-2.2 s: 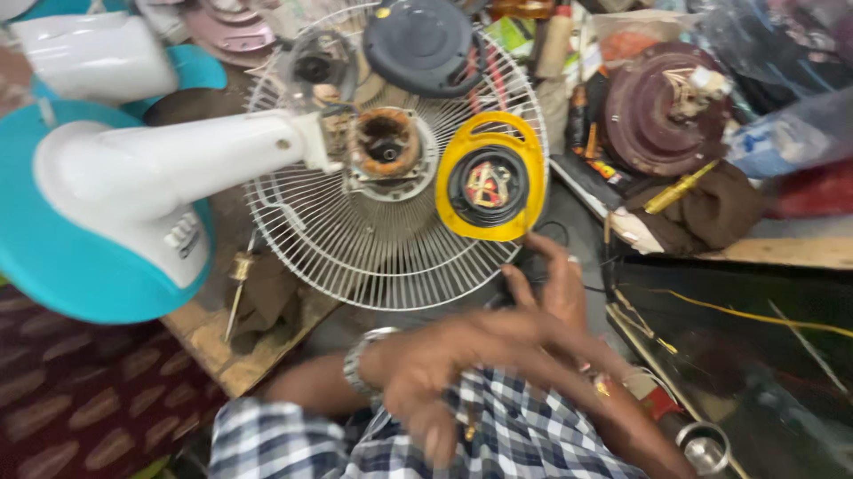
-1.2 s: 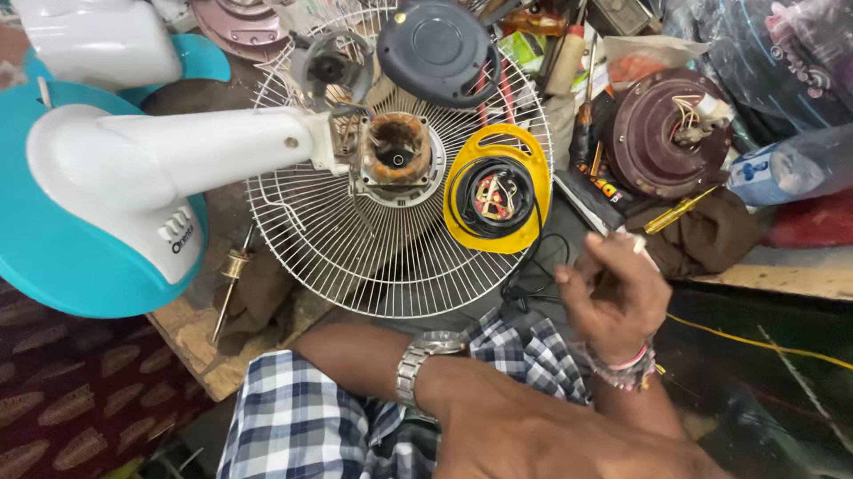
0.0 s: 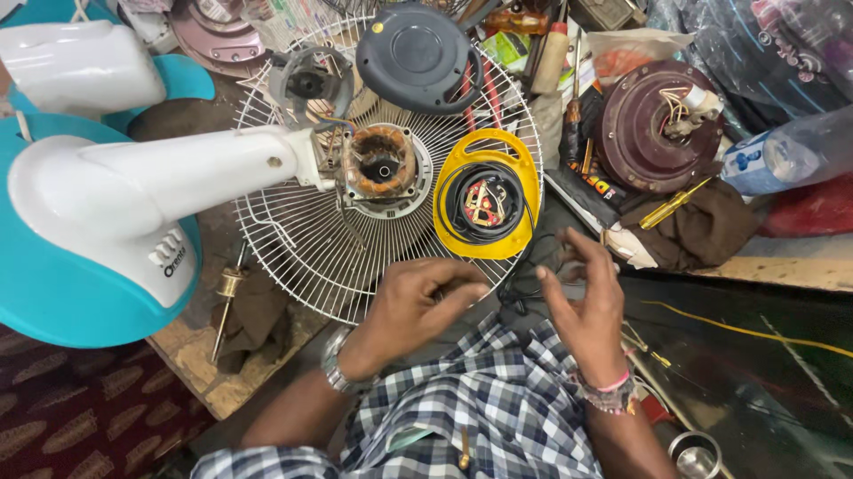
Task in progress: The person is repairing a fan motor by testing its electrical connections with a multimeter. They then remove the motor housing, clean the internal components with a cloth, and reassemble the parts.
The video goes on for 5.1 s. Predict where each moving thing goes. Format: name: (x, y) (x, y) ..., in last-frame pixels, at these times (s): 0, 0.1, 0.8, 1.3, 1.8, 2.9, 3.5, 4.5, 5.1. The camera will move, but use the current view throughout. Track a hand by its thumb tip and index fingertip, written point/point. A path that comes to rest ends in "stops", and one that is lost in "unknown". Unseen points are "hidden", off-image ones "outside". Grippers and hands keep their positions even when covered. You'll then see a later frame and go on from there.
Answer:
yellow extension cord reel: (486, 196) (486, 196) (486, 196) (486, 196) (487, 223) (501, 217) (460, 208) (470, 220) (459, 220)
dark grey reel cover: (417, 59) (417, 59) (417, 59) (417, 59) (417, 59) (408, 63) (422, 45) (484, 181) (493, 182)
thin black power cord: (530, 266) (530, 266) (522, 273) (452, 260) (427, 264) (520, 288) stops
left hand: (484, 296)/(482, 283) (468, 287)/(462, 278) (506, 314)/(497, 264) (445, 265)/(443, 252) (423, 228)/(421, 217) (449, 211)/(458, 200) (440, 212)/(452, 194) (437, 211)/(449, 187) (442, 215)/(453, 193)
right hand: (541, 270)/(569, 234) (530, 269)/(561, 231) (521, 267)/(523, 272) (532, 241)/(556, 217) (544, 221)/(539, 191) (471, 118)/(471, 89) (493, 85)/(479, 67) (496, 203)/(501, 108) (500, 251)/(479, 127)

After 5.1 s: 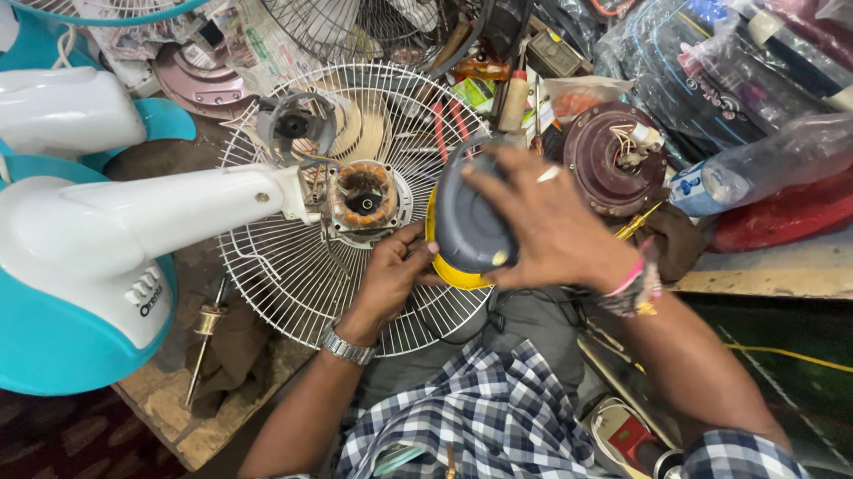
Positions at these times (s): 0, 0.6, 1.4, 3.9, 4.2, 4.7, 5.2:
yellow extension cord reel: (460, 239) (489, 245) (507, 234) (491, 251) (491, 251) (495, 248) (492, 228)
dark grey reel cover: (480, 210) (417, 121) (435, 118) stops
thin black power cord: (500, 313) (500, 313) (600, 313) (544, 302) (548, 301) (555, 303) (505, 301)
left hand: (434, 241)/(443, 221) (441, 249)/(451, 223) (457, 244)/(463, 216) (444, 255)/(451, 224) (443, 255)/(450, 224) (446, 254)/(452, 225) (445, 242)/(447, 209)
right hand: (491, 273)/(469, 160) (451, 186)/(386, 82) (711, 447)/(767, 443) outside outside outside (813, 410)/outside

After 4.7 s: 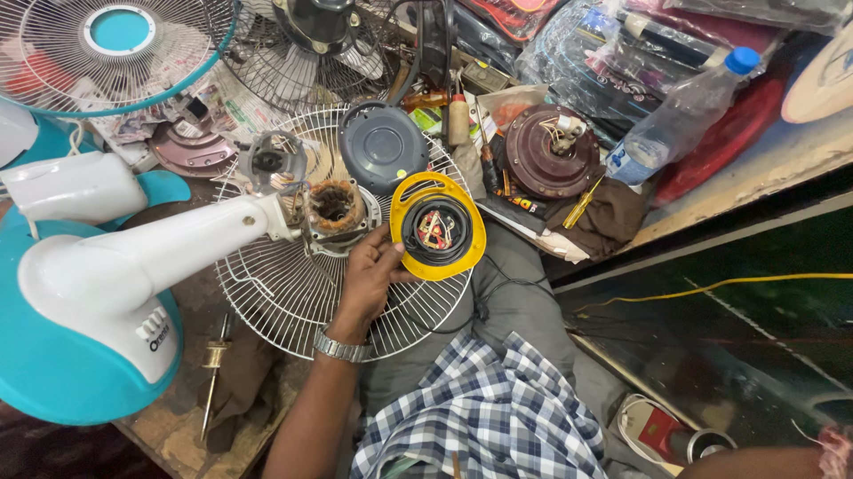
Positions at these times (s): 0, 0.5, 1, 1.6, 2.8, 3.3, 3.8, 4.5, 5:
yellow extension cord reel: (437, 228) (434, 216) (434, 215) (433, 210) (429, 209) stops
thin black power cord: (513, 281) (457, 274) stops
left hand: (401, 245)/(404, 222) (399, 235)/(399, 210) (398, 233)/(394, 209) (417, 244)/(393, 204) (417, 240)/(393, 205) (417, 240)/(403, 203) (418, 241)/(409, 207) (419, 238)/(402, 205) (420, 240)/(401, 202)
right hand: (778, 308)/(839, 305) (693, 289)/(771, 287) (465, 231)/(468, 203) (461, 230)/(467, 205) (458, 236)/(462, 205) (458, 234)/(459, 204) (456, 235)/(458, 206) (454, 237)/(459, 209) (457, 237)/(472, 207)

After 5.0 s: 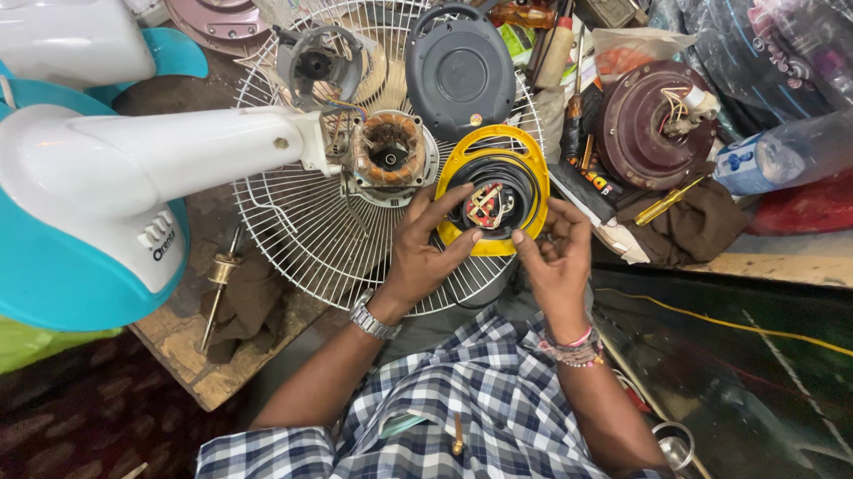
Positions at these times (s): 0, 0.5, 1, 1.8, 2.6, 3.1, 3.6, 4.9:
yellow extension cord reel: (493, 192) (492, 188) (500, 198) (532, 188) (498, 217) (502, 218) (510, 214) (504, 208)
thin black power cord: (498, 286) (498, 286) (498, 286) (470, 242) (446, 249) (450, 250) (456, 251) (487, 303)
left hand: (479, 236)/(469, 185) (479, 236)/(449, 172) (475, 237)/(450, 177) (471, 230)/(463, 215) (462, 214)/(460, 200) (466, 214)/(458, 196) (464, 217)/(453, 173) (492, 230)/(477, 175)
right hand: (520, 234)/(549, 202) (496, 249)/(548, 183) (483, 246)/(522, 179) (511, 233)/(558, 171) (498, 263)/(511, 201) (503, 267)/(514, 200) (511, 263)/(526, 195) (515, 255)/(521, 197)

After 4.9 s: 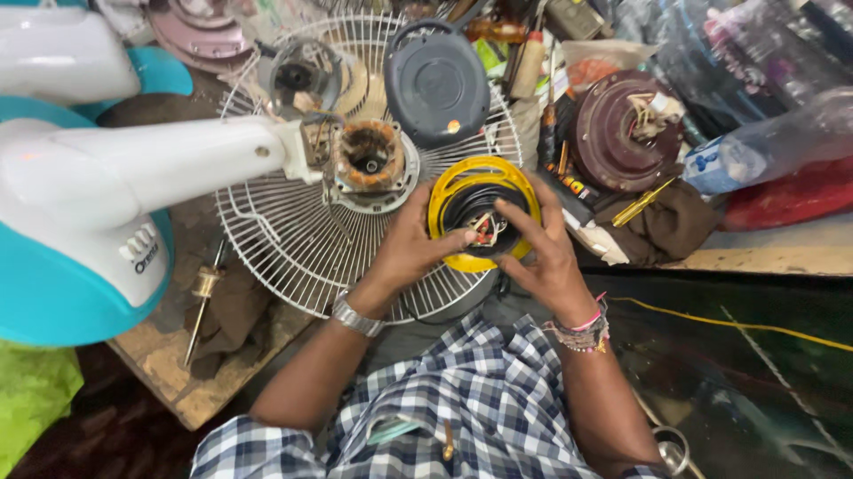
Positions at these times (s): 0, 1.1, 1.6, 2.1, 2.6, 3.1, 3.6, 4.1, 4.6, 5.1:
yellow extension cord reel: (484, 214) (466, 209) (464, 210) (467, 210) (467, 211) (466, 210) (466, 211) (495, 198) (494, 230) (619, 183)
thin black power cord: (467, 306) (467, 306) (508, 202) (516, 216) (499, 194) (497, 194) (528, 196) (518, 259) (497, 291) (524, 284)
left hand: (473, 235)/(457, 184) (459, 225)/(445, 179) (456, 226)/(442, 181) (458, 227)/(445, 183) (458, 228)/(445, 180) (457, 228)/(447, 181) (454, 223)/(446, 180) (466, 206)/(468, 173) (478, 236)/(473, 195) (492, 323)/(502, 276)
right hand: (497, 259)/(499, 203) (504, 231)/(510, 209) (534, 230)/(538, 223) (559, 232)/(569, 203) (506, 199)/(485, 170) (504, 199)/(492, 174) (577, 209)/(584, 206) (553, 268)/(557, 257) (511, 247)/(522, 204) (629, 210)/(650, 182)

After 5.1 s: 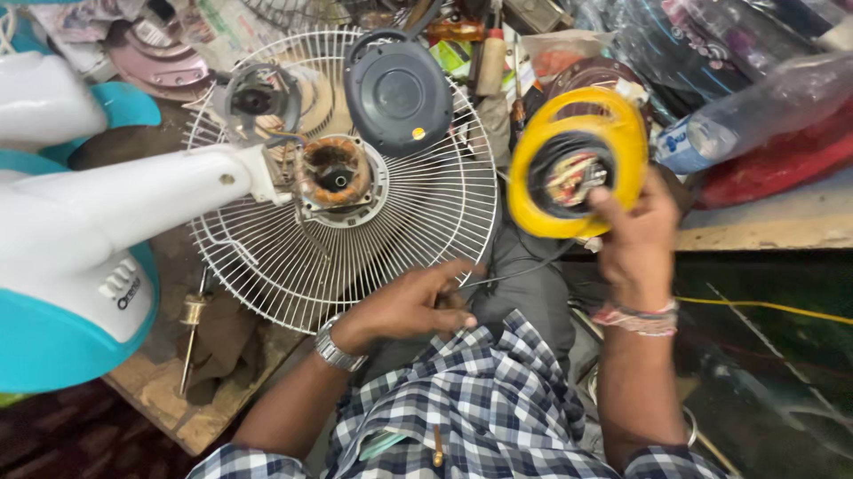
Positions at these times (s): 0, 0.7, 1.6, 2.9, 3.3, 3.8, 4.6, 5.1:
yellow extension cord reel: (578, 165) (575, 169) (470, 205) (597, 168) (559, 173) (519, 178) (454, 230) (461, 225)
thin black power cord: (500, 277) (444, 190) (484, 208) (489, 270) (413, 253) (427, 243) (471, 240) (452, 282)
left hand: (471, 320)/(477, 271) (371, 189)/(398, 177) (529, 258)/(525, 207) (428, 299)/(434, 283) (343, 272)/(340, 247) (395, 245)/(385, 240) (477, 245)/(461, 200) (445, 245)/(389, 191)
right hand: (591, 191)/(609, 160) (592, 198)/(605, 161) (508, 246)/(510, 207) (643, 176)/(642, 131) (600, 180)/(601, 137) (556, 185)/(555, 139) (497, 205)/(468, 194) (480, 218)/(484, 179)

